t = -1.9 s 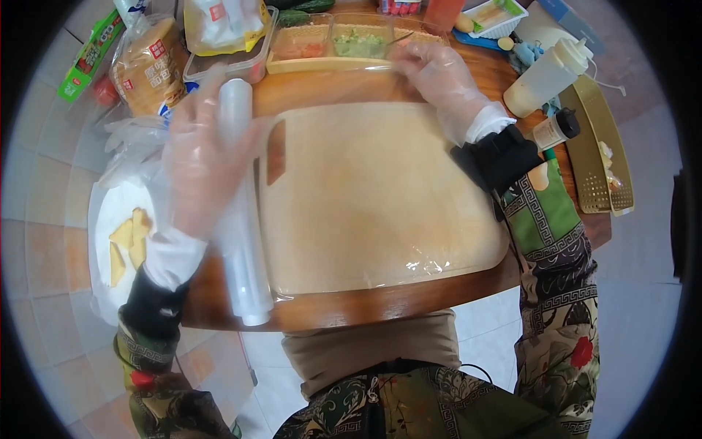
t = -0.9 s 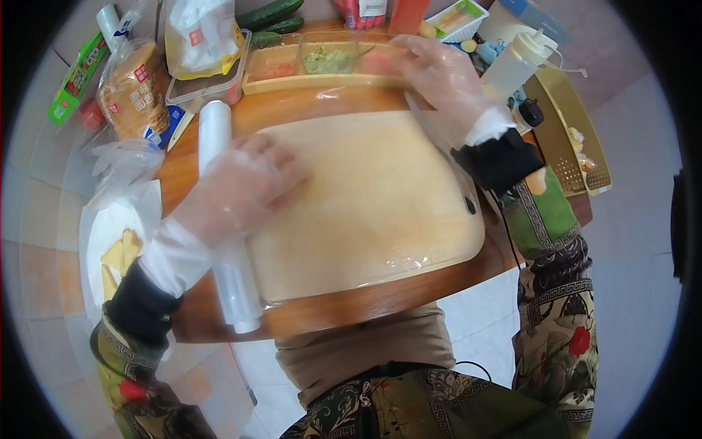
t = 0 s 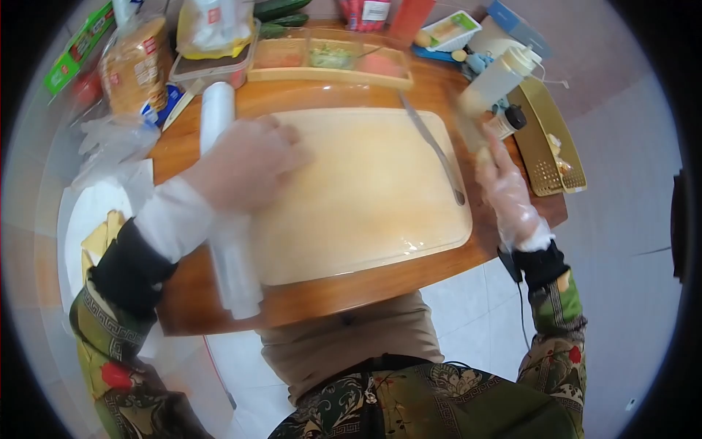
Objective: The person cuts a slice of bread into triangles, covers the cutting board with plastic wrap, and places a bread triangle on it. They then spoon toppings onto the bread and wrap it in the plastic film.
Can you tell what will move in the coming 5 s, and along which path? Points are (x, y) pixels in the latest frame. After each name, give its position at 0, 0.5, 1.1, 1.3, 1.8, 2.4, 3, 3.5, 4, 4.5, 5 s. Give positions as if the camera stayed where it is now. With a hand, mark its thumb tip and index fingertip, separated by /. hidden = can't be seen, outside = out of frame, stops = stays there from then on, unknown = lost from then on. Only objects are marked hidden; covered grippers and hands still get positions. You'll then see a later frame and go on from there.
kitchen knife with cream handle: (478, 143) (357, 264) (326, 272) (322, 273) (306, 265) (305, 258) (304, 246) (308, 275) (318, 309) (319, 277) (310, 262)
left hand: (281, 172)/(300, 156) (279, 167)/(301, 153) (276, 159)/(299, 141) (275, 152)/(300, 141) (270, 148)/(297, 140) (275, 148)/(303, 140) (273, 142)/(298, 137) (273, 145)/(299, 134) (267, 140)/(295, 132) (273, 143)/(299, 132) (267, 153)/(297, 137)
right hand: (477, 164)/(480, 136) (370, 315)/(375, 237) (334, 302)/(341, 240) (327, 301)/(331, 243) (310, 295)/(317, 236) (316, 290)/(312, 228) (325, 303)/(306, 257) (335, 322)/(319, 282) (332, 367)/(334, 325) (337, 325)/(327, 254) (331, 302)/(315, 240)

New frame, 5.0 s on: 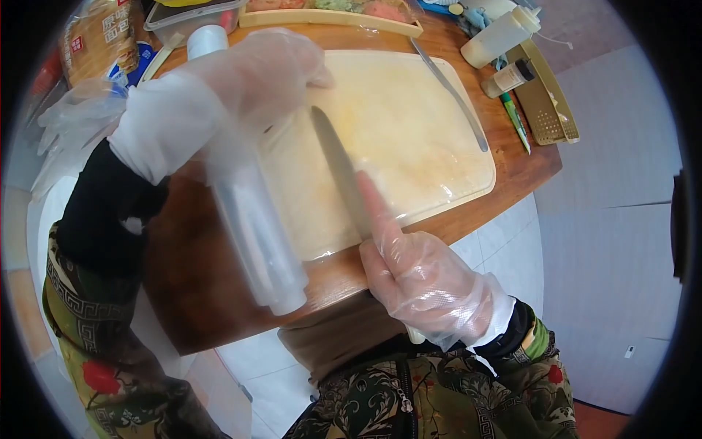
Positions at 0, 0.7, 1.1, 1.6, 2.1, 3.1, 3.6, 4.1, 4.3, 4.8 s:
kitchen knife with cream handle: (362, 219) (363, 220) (356, 219) (354, 215) (358, 228) (408, 262) (368, 238) (378, 242) (373, 242) (363, 241)
right hand: (388, 265)/(368, 190) (379, 264)/(361, 196) (388, 257)/(349, 197) (398, 254)/(376, 218) (391, 276)/(365, 218) (424, 301)/(431, 232) (388, 287)/(378, 203) (399, 286)/(393, 205) (393, 288)/(391, 204) (381, 291)/(380, 206)

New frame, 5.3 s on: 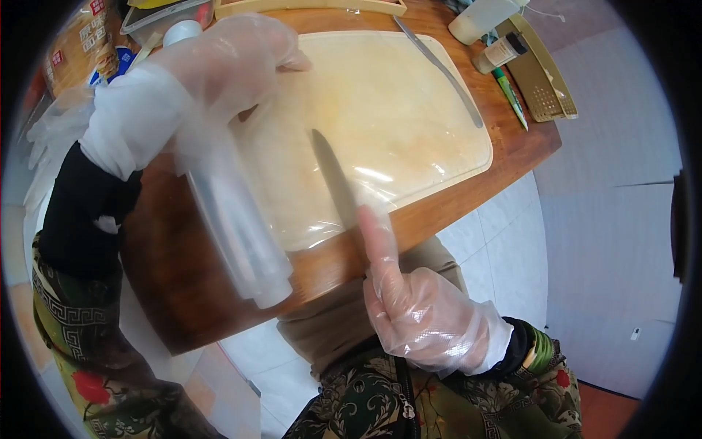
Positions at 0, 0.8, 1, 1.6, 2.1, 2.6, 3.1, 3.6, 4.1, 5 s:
kitchen knife with cream handle: (356, 236) (360, 240) (368, 250) (392, 241) (385, 246) (395, 248) (386, 252) (386, 251) (387, 252) (402, 247)
left hand: (257, 76)/(290, 59) (257, 80)/(289, 62) (259, 84)/(292, 65) (258, 81)/(294, 58) (235, 71)/(233, 2) (239, 119)/(159, 59) (231, 122)/(168, 57) (224, 128)/(171, 65) (226, 129)/(175, 65) (225, 128)/(178, 65)
right hand: (378, 292)/(370, 207) (389, 308)/(386, 221) (397, 304)/(391, 234) (411, 284)/(410, 222) (404, 284)/(407, 223) (414, 300)/(410, 230) (414, 296)/(401, 228) (417, 294)/(403, 233) (413, 300)/(407, 215) (423, 297)/(424, 221)

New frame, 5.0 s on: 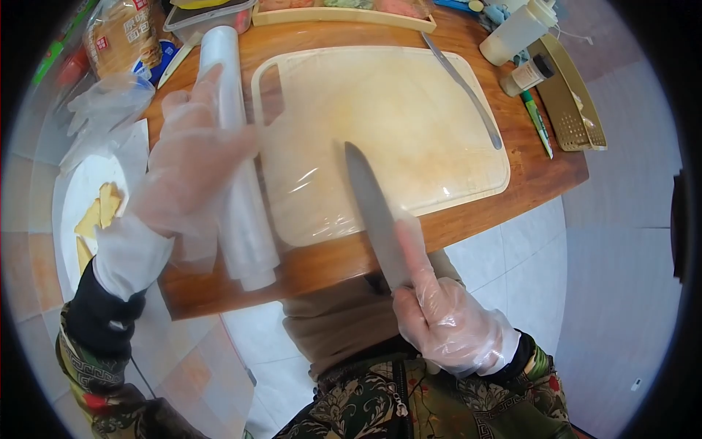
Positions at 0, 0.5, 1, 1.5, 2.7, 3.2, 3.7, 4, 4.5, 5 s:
kitchen knife with cream handle: (391, 255) (366, 266) (363, 264) (368, 268) (352, 265) (351, 272) (359, 275) stops
roll of clear plastic wrap: (233, 162) (235, 162) (230, 163) (229, 163) (233, 164) (233, 162) (220, 142) (215, 150) (212, 156) (212, 155)
left hand: (247, 128)/(212, 68) (250, 135)/(219, 69) (241, 132)/(212, 69) (237, 148)/(227, 71) (236, 150)/(236, 72) (240, 151)/(228, 75) (284, 206)/(296, 177) (269, 227)/(284, 213) (278, 239)/(301, 226) (279, 241)/(303, 227)
right hand: (406, 306)/(413, 233) (384, 315)/(379, 253) (379, 319)/(380, 254) (391, 317)/(382, 247) (368, 327)/(362, 268) (375, 329)/(376, 258) (379, 332)/(375, 276) (383, 330)/(376, 287) (376, 329)/(373, 279) (390, 334)/(384, 258)

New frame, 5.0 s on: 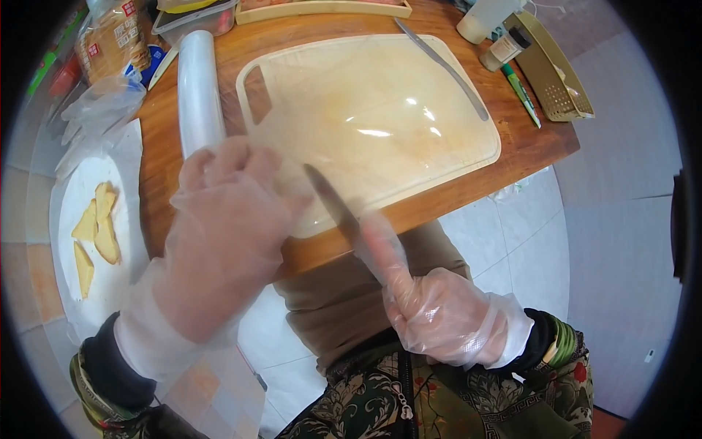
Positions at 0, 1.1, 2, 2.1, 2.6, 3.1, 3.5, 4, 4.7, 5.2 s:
kitchen knife with cream handle: (361, 246) (488, 170) (387, 16) (380, 18) (356, 14) (350, 9) (344, 9) (344, 8) (345, 12) (348, 7)
roll of clear plastic wrap: (204, 140) (202, 142) (204, 134) (204, 134) (205, 133) (213, 129) (219, 129) (211, 132) (216, 133) (219, 127)
left hand: (274, 215)/(297, 201) (277, 220)/(300, 204) (471, 191)/(477, 161) (467, 185)/(469, 157) (468, 177)/(466, 166) (474, 190)/(475, 166) (461, 178)/(470, 155) (455, 179)/(452, 177) (460, 188)/(458, 177) (468, 179)/(462, 169)
right hand: (397, 307)/(382, 225) (485, 210)/(485, 140) (391, 27)/(379, 20) (380, 27)/(369, 20) (363, 19)/(352, 15) (368, 12)/(348, 9) (365, 15)/(357, 15) (368, 17)/(349, 14) (369, 19)/(344, 14) (372, 15)/(352, 13)

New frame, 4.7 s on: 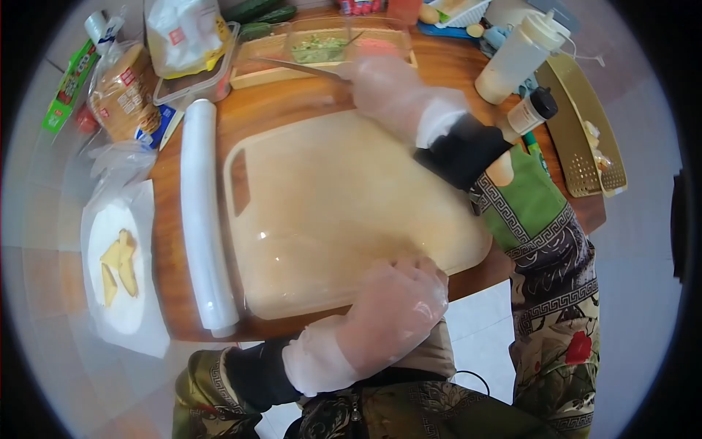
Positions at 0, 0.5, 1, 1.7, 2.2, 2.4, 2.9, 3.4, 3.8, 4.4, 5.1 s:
kitchen knife with cream handle: (335, 77) (339, 70) (346, 71) (340, 79) (343, 79) (341, 77) (346, 76) (351, 76) (355, 81) (356, 80) (365, 79)
roll of clear plastic wrap: (203, 219) (204, 218) (207, 219) (209, 218) (209, 219) (209, 220) (208, 221) (207, 222) (208, 222) (209, 224) (217, 220)
left hand: (418, 295)/(419, 284) (426, 290)/(422, 279) (447, 298)/(443, 288) (412, 293)/(417, 275) (422, 282)/(420, 270) (428, 274)/(425, 265) (438, 272)/(436, 260) (441, 279)/(439, 267) (438, 278)/(435, 268) (445, 270)/(444, 258) (450, 268)/(449, 258)
right hand: (360, 85)/(336, 78) (364, 79)/(345, 76) (363, 76)/(348, 70) (363, 87)/(348, 83) (363, 83)/(345, 81) (353, 82)/(351, 77) (354, 84)/(356, 77) (361, 82)/(354, 75) (361, 87)/(358, 81) (366, 89)/(363, 83) (371, 88)/(370, 82)

